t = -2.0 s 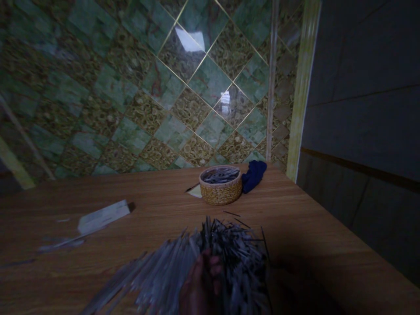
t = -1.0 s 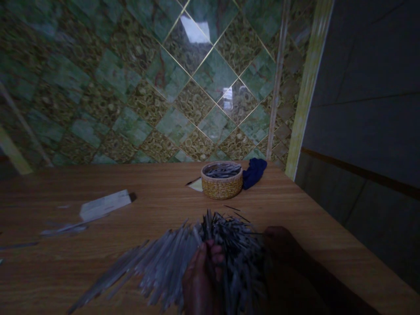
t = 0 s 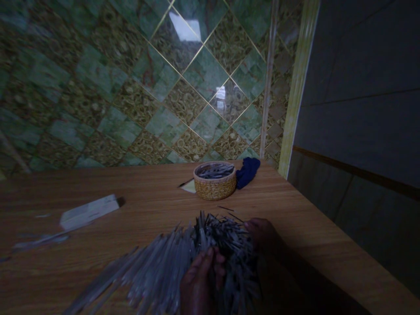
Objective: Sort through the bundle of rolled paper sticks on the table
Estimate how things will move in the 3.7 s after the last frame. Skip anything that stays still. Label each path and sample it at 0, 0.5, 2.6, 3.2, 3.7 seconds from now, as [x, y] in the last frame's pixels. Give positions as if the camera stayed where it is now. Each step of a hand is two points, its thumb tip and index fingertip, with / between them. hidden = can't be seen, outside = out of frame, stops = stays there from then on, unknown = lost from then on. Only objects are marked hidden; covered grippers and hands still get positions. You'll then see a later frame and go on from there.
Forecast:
pile of grey and black rolled paper sticks: [197, 261] [197, 261] [206, 271] [209, 270] [207, 264]
left hand: [217, 249]/[217, 250] [214, 249]/[216, 247] [140, 270]/[136, 276] [155, 270]/[155, 262] unknown
right hand: [246, 224]/[250, 235] [258, 232]/[261, 244] unknown

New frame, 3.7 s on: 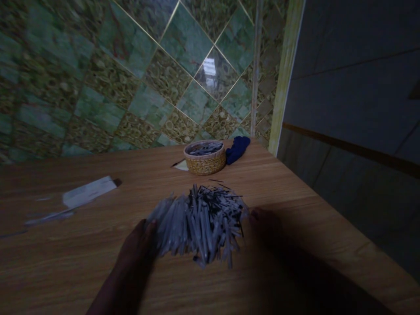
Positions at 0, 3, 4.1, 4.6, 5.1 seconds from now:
right hand: [251, 215]/[253, 221] [247, 217]/[250, 224] [245, 218]/[246, 225] [225, 220]/[227, 226] [209, 234]/[209, 238]

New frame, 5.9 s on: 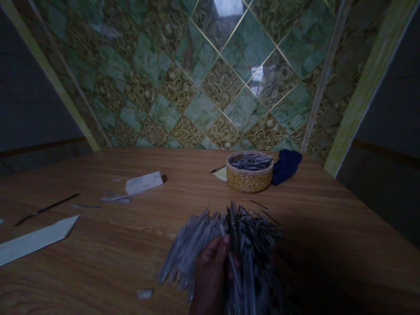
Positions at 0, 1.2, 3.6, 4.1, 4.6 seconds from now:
single grey paper tube: [228, 248] [220, 238] [203, 243] [205, 243] [216, 244]
left hand: [230, 234]/[234, 249] [224, 234]/[223, 233] [203, 242]/[202, 240] [205, 242]/[204, 240] [214, 245]/[212, 242]
right hand: [271, 254]/[275, 265] [268, 265]/[266, 253] unknown

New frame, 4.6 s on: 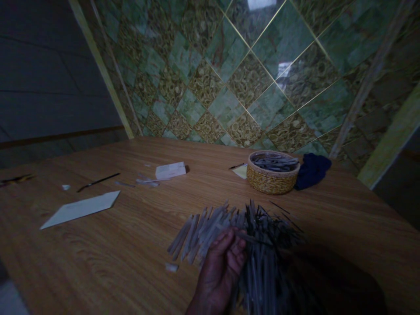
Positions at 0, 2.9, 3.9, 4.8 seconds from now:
left hand: [237, 235]/[235, 232] [241, 235]/[240, 233] [242, 236]/[239, 232] [247, 237]/[243, 238]

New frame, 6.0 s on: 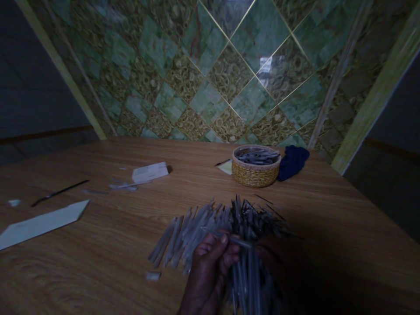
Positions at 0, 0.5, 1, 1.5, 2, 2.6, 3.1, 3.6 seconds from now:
single grey paper tube: [228, 237] [231, 244] [230, 243] [228, 239] [228, 239] [227, 242] [227, 248] [228, 246]
left hand: [231, 237]/[228, 235] [230, 241]/[229, 242] [229, 240]/[229, 241] [231, 237]/[228, 238] [230, 239]/[227, 237] [230, 243]/[228, 240] [229, 252]/[229, 247] [229, 252]/[230, 247]
right hand: [256, 248]/[259, 263] [260, 259]/[260, 272] unknown

